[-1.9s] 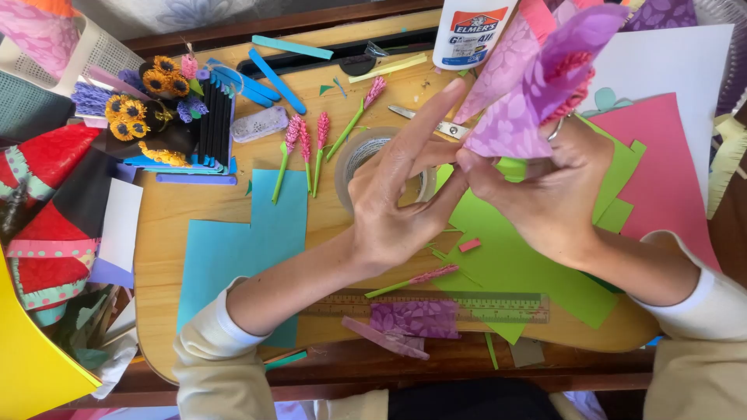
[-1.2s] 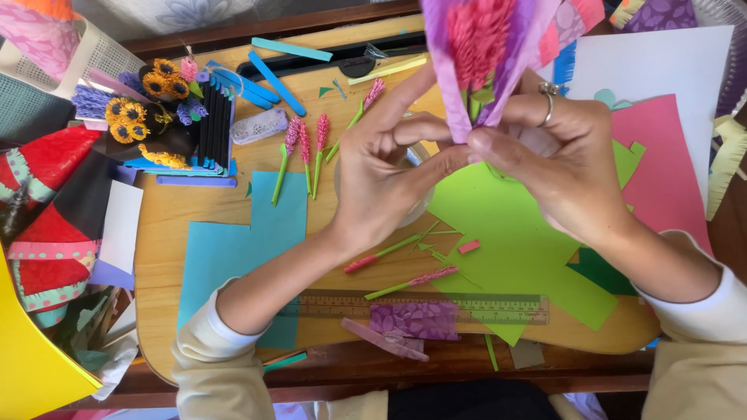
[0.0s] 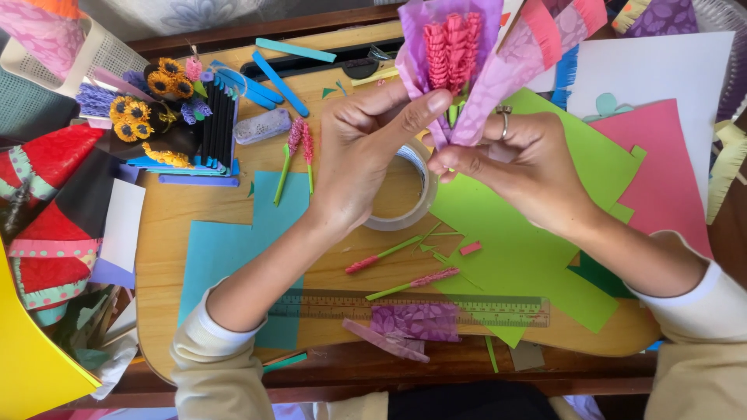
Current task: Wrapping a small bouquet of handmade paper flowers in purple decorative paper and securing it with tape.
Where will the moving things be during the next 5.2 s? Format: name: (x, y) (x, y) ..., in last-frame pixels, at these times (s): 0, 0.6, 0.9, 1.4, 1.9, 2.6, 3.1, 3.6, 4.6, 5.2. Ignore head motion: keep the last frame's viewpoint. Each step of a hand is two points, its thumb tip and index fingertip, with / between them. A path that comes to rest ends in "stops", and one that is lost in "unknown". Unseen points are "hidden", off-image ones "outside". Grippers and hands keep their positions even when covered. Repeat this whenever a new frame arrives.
paper flower bouquet in purple wrap: (453, 70) (452, 71) (435, 69) (442, 75) (452, 78) (482, 104) (434, 78) (432, 75) (404, 319) (251, 317)
left hand: (444, 104)/(460, 105) (466, 134)/(464, 119) (455, 119)/(451, 112) (465, 142)/(463, 112) (471, 146)/(465, 118) (481, 167)/(471, 136) (483, 154)/(475, 120) (474, 150)/(468, 114) (368, 303)/(374, 299) (255, 311)/(272, 300)
right hand: (446, 164)/(436, 157) (453, 153)/(439, 146) (477, 121)/(456, 121) (488, 118)/(480, 108) (476, 130)/(459, 122) (483, 171)/(456, 147) (499, 109)/(505, 86) (484, 125)/(497, 105) (454, 205)/(436, 161) (385, 239)/(347, 241)

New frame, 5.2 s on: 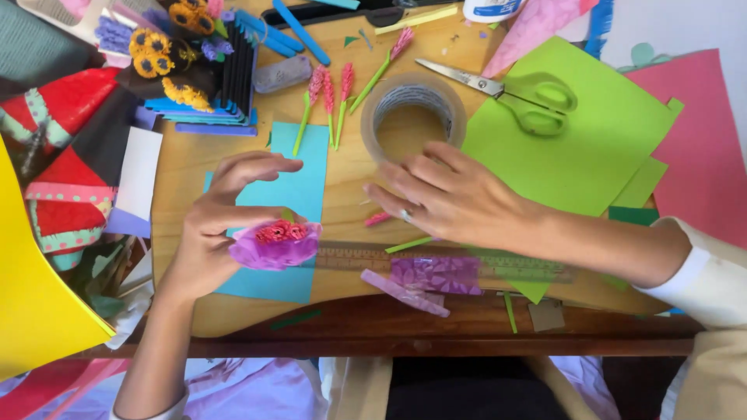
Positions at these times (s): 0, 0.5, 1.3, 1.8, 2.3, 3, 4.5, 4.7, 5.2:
paper flower bouquet in purple wrap: (277, 243) (288, 303) (445, 210) (421, 167) (256, 277) (379, 229) (347, 159) (320, 123) (328, 87)
roll of clear tape: (413, 123) (397, 121) (403, 125) (421, 116) (452, 113) (415, 114) (420, 110) (415, 103) (412, 107)
green-handled scissors: (500, 91) (500, 91) (500, 91) (500, 91) (500, 91) (500, 91) (500, 91) (500, 83) (525, 75)
left hand: (281, 235)/(298, 229) (270, 286)/(279, 284) (419, 211)/(425, 185) (426, 193)/(427, 179) (188, 186)/(321, 239) (368, 184)/(383, 204) (347, 152)/(368, 169) (360, 139)/(329, 161) (358, 151)/(410, 60)
right hand: (410, 181)/(373, 179) (381, 102)/(387, 106) (424, 63)/(428, 68) (444, 83)/(454, 74) (486, 72)/outside (421, 59)/(416, 66) (460, 57)/outside (540, 109)/(549, 85) (589, 98)/(582, 76)

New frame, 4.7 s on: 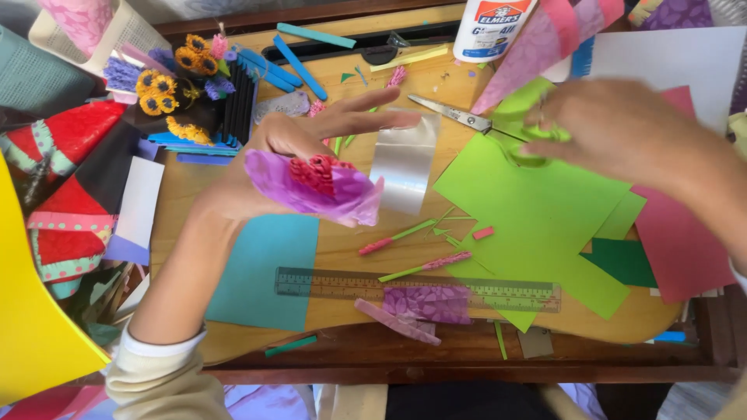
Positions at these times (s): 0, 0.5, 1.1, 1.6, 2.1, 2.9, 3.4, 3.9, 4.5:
paper flower bouquet in purple wrap: (315, 187) (323, 153) (321, 155) (316, 152) (315, 155) (237, 57) (409, 60) (513, 162) (439, 66)
roll of clear tape: (403, 169) (403, 170) (403, 166) (403, 168) (402, 168) (416, 192) stops
green-handled scissors: (488, 126) (510, 117) (534, 111) (501, 109) (507, 106) (521, 120) (473, 239) (503, 296) (510, 218)
cut strip of clear tape: hidden hidden hidden hidden hidden (394, 49) (441, 60) (470, 67) (487, 73)
left hand: (352, 203)/(323, 219) (350, 212)/(398, 128) (351, 211)/(378, 170) (343, 204)/(378, 155) (344, 210)/(377, 159) (307, 151)/(342, 72) (429, 130)/(435, 113) (456, 157)/(471, 146) (442, 160)/(450, 135)
right hand: (524, 153)/(534, 128) (571, 141)/(565, 119) (600, 149)/(559, 77) (573, 116)/(526, 75) (572, 112)/(535, 82) (598, 138)/(570, 63) (533, 251)/(515, 186) (548, 300)/(566, 236) (552, 166)/(533, 116)

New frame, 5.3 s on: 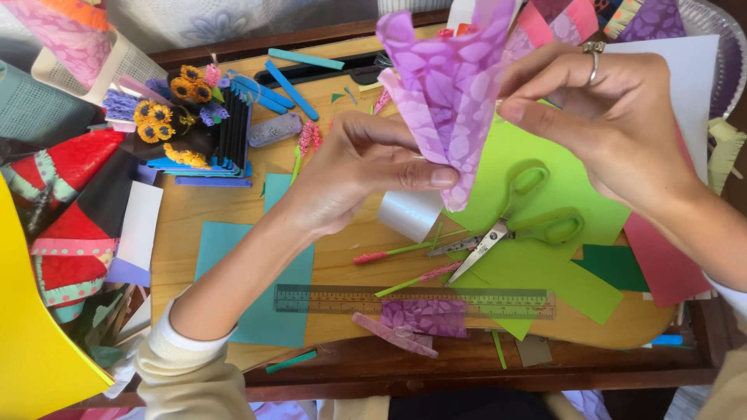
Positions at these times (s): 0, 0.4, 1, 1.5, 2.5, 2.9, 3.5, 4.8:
paper flower bouquet in purple wrap: (445, 96) (425, 93) (392, 95) (382, 95) (279, 17) (392, 67) (377, 37) (364, 22)
cut strip of clear tape: (496, 105) (486, 102) (457, 117) (461, 105) (428, 57) (441, 63) (462, 73) outside
left hand: (447, 183)/(454, 155) (434, 179)/(440, 160) (413, 182)/(421, 157) (405, 187)/(416, 158) (358, 135)/(363, 98) (410, 155)/(414, 132) (407, 116)/(402, 95) (377, 83)/(402, 103)
right hand: (502, 112)/(511, 110) (499, 117)/(498, 87) (457, 134)/(442, 94) (484, 120)/(474, 139) (466, 89)/(435, 87) (471, 82)/(445, 72) (486, 58)/(499, 55) (430, 93)/outside

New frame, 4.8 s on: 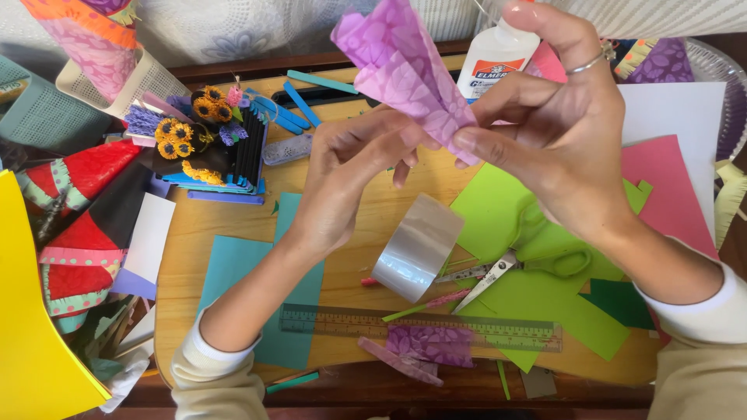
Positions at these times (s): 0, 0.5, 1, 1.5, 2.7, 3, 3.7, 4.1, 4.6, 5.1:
paper flower bouquet in purple wrap: (403, 72) (406, 233) (429, 167) (377, 106) (370, 109) (377, 102) (394, 111) (391, 113) (397, 123) (368, 127)
cut strip of clear tape: (495, 14) (470, 40) (447, 65) (499, 30) (470, 66) (459, 167) (443, 163) (443, 162) (443, 168) hidden
left hand: (414, 133)/(434, 150) (423, 214)/(448, 206) (462, 192)/(438, 112) (438, 151)/(435, 152) (428, 147)/(372, 189) (424, 137)/(381, 182) (439, 145)/(389, 185) (436, 148)/(399, 186) (445, 158)/(405, 194) (436, 160)/(434, 165)
right hand: (461, 140)/(514, 21) (474, 226)/(457, 172) (478, 183)/(477, 61) (443, 155)/(537, 49) (456, 177)/(512, 73) (471, 170)/(484, 165) (442, 167)/(466, 160) (430, 170)/(467, 150) (436, 162)/(478, 147) (518, 157)/(543, 17)

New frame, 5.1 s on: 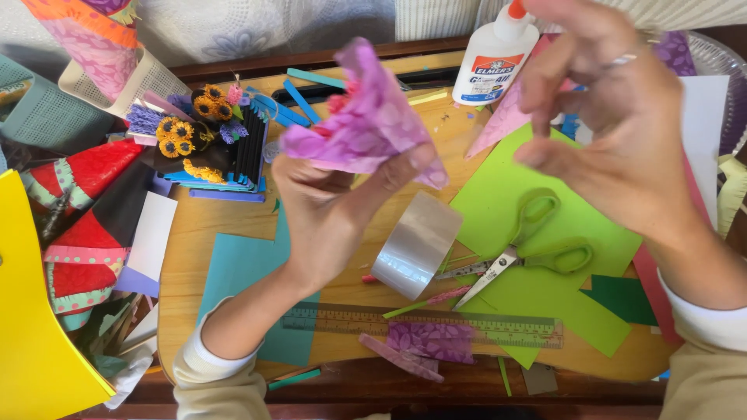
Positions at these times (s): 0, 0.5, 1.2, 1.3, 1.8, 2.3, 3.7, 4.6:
paper flower bouquet in purple wrap: (362, 123) (442, 283) (460, 260) (459, 259) (374, 123) (371, 106) (364, 109) (371, 116)
cut strip of clear tape: hidden hidden (441, 243) (438, 243) (450, 144) (450, 152) (431, 188) (454, 158)
left hand: (431, 155)/(429, 160) (415, 271)/(426, 229) (480, 243)/(422, 265) (483, 244)/(417, 270) (428, 168)/(421, 163) (426, 145)/(405, 167) (421, 137)/(369, 187) (431, 154)/(373, 195)
right hand: (513, 152)/(537, 10) (467, 207)/(436, 188) (486, 224)/(464, 213) (492, 217)/(467, 181) (487, 176)/(465, 119) (474, 155)/(474, 140) (449, 206)/(459, 204) (477, 155)/(485, 142)

